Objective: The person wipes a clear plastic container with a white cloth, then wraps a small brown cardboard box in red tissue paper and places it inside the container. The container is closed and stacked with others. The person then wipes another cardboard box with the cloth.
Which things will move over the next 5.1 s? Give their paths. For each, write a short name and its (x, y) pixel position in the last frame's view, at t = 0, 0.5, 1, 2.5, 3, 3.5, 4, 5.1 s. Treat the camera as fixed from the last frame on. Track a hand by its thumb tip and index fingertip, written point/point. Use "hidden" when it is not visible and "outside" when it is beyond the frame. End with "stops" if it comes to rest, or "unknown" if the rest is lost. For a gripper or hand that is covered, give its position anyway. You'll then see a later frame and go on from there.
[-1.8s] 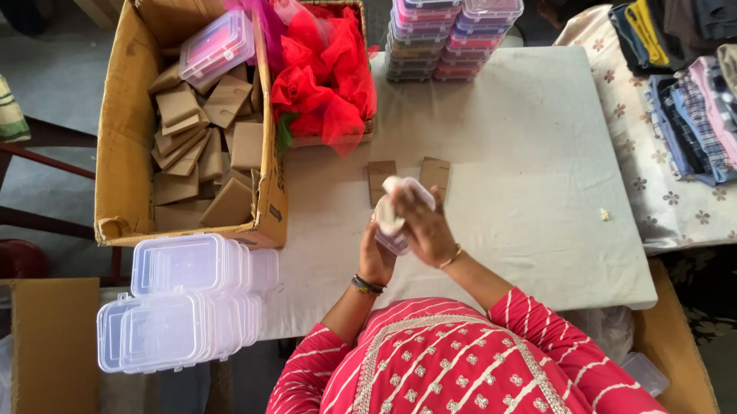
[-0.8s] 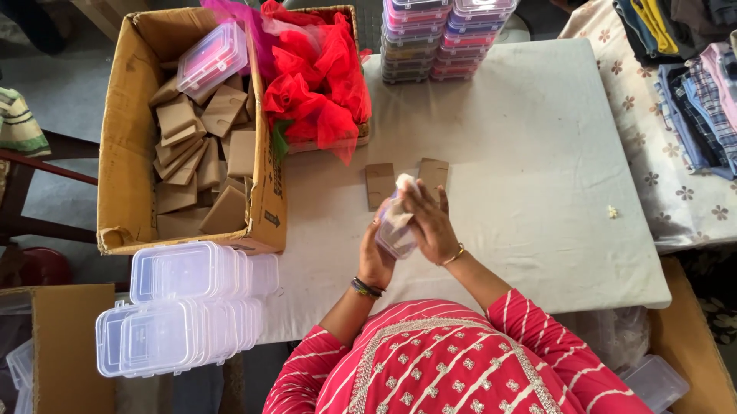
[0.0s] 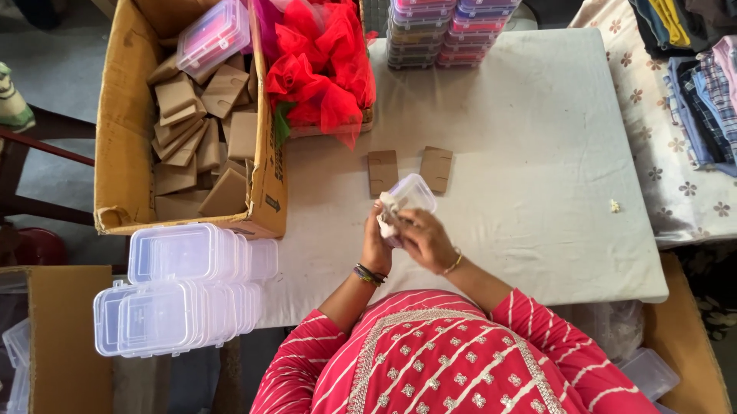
white wiping cloth: (388, 214) (398, 202) (403, 202) (406, 204) (410, 207) (405, 211) (412, 204) (411, 188)
right hand: (399, 236)/(388, 218) (398, 217)/(401, 215) (403, 223)/(405, 220) (397, 225)/(399, 221) (408, 229)/(410, 224) (399, 239)/(405, 233) (405, 237)/(409, 230) (411, 226)/(407, 199)

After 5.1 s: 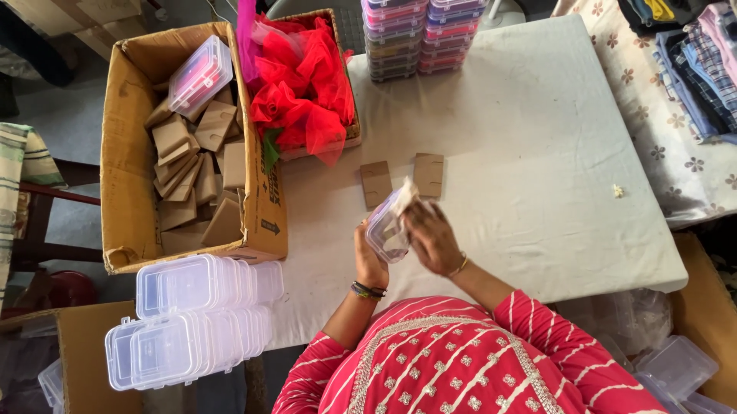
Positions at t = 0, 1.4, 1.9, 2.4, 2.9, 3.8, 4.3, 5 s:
clear plastic container with hinged lid: (391, 227) (423, 252) (426, 253) (427, 248) (424, 222) (426, 232) (420, 209) (411, 211)
white wiping cloth: (403, 200) (440, 213) (440, 216) (446, 214) (454, 196) (466, 178) (425, 203) (399, 227)
right hand: (407, 237)/(400, 211) (444, 221)/(438, 211) (444, 221)/(439, 213) (447, 221)/(443, 208) (456, 201)/(449, 196) (463, 181)/(465, 171) (420, 237)/(418, 211) (400, 238)/(404, 229)

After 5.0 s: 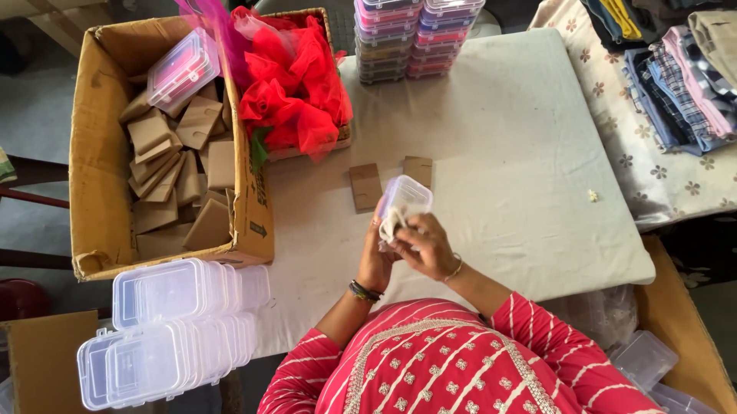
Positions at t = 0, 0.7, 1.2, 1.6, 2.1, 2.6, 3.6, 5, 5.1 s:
white wiping cloth: (393, 224) (405, 204) (396, 219) (420, 183) (415, 190) (415, 211) (385, 233) (392, 228) (395, 220)
right hand: (394, 235)/(398, 226) (407, 212)/(403, 195) (393, 231)/(392, 210) (411, 196)/(411, 179) (407, 209)/(406, 194) (407, 227)/(403, 217) (396, 246)/(387, 233) (398, 240)/(391, 229) (398, 227)/(391, 215)

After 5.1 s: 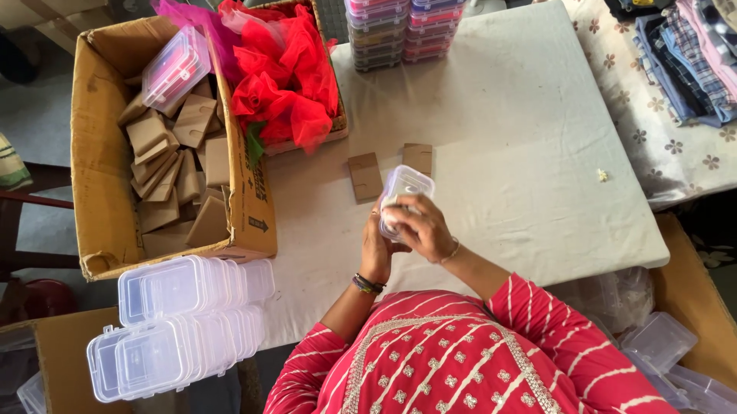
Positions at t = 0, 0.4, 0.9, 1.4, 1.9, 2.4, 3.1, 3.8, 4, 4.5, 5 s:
clear plastic container with hinged lid: (407, 201) (393, 197) (403, 203) (407, 200) (407, 205) (416, 210) (399, 240) (394, 193) (421, 194) stops
white wiping cloth: (393, 214) (411, 186) (400, 207) (379, 221) (370, 230) (374, 236) (389, 227) (437, 190) (448, 176) (447, 198) (450, 209)
left hand: (372, 211)/(387, 194) (374, 210)/(375, 188) (410, 230)/(394, 190) (407, 237)/(401, 197) (401, 242)/(398, 204) (404, 246)/(407, 216) (393, 258)/(398, 230) (374, 203)/(369, 190) (404, 206)/(391, 188) (431, 220)/(402, 184) (393, 206)/(406, 191)
right hand: (396, 221)/(388, 209) (413, 194)/(409, 180) (413, 211)/(409, 197) (394, 237)/(383, 229) (382, 248)/(370, 239) (387, 251)/(374, 241) (404, 235)/(388, 222) (434, 206)/(436, 179) (445, 193)/(449, 167) (444, 218)/(441, 203) (456, 222)/(449, 211)

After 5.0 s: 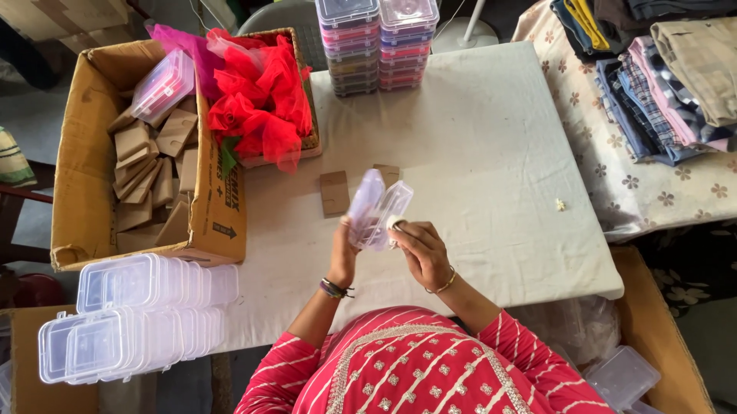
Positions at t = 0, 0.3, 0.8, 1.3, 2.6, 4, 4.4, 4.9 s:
clear plastic container with hinged lid: (379, 212) (347, 204) (363, 197) (359, 198) (342, 207) (323, 195) (297, 205) (267, 204)
white wiping cloth: (396, 227) (386, 239) (413, 219) (369, 233) (365, 199) hidden (372, 220) (398, 228)
left hand: (348, 220)/(367, 207) (315, 223)/(337, 209) (340, 208)/(341, 202) (350, 208)/(357, 198) (340, 219)/(349, 205) (326, 212)/(329, 206) (290, 206)/(296, 210) (291, 181)/(290, 165)
right hand: (402, 240)/(393, 229) (397, 253)/(383, 240) (416, 227)/(408, 216) (367, 242)/(362, 229) (354, 216)/(357, 210) (339, 241)/(338, 238) (383, 222)/(377, 215) (372, 240)/(372, 228)

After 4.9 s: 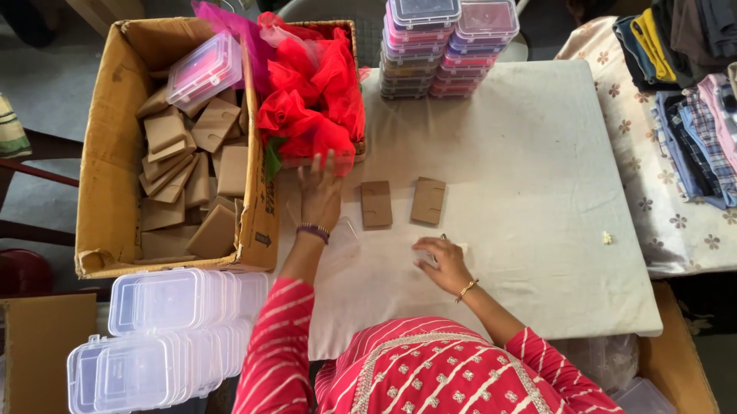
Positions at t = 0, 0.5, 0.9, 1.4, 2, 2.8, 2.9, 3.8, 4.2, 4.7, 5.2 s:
piece of sheer red tissue: (332, 145) (351, 143) (376, 164) (460, 183) (433, 198) (411, 216) (411, 218) (408, 271) stops
small flat brown cardboard box: (375, 205) (375, 205) (375, 205) (375, 205) (375, 205) (375, 205) (375, 205) (375, 205) (387, 194) (395, 213) (414, 242)
small flat brown cardboard box: (427, 201) (427, 201) (427, 201) (427, 201) (427, 201) (427, 201) (427, 201) (427, 201) (419, 199) (407, 211) (423, 243)
left hand: (339, 191)/(340, 174) (381, 165)/(385, 160) (353, 155)/(350, 128) (343, 134)/(336, 125) (417, 220)/(413, 193) (349, 209)/(358, 202) (348, 225)/(360, 216) (383, 206)/(369, 197) (393, 208)/(379, 194) (394, 197)/(400, 190) (408, 227)/(410, 205)
right hand: (418, 259)/(418, 247) (389, 211)/(394, 176) (383, 161)/(379, 162) (471, 178)/(465, 177) (440, 202)/(443, 196) (465, 207)/(462, 200) (462, 220)/(458, 213) (440, 205)/(453, 197) (424, 211)/(442, 193) (411, 227)/(409, 203) (409, 283)/(422, 207)

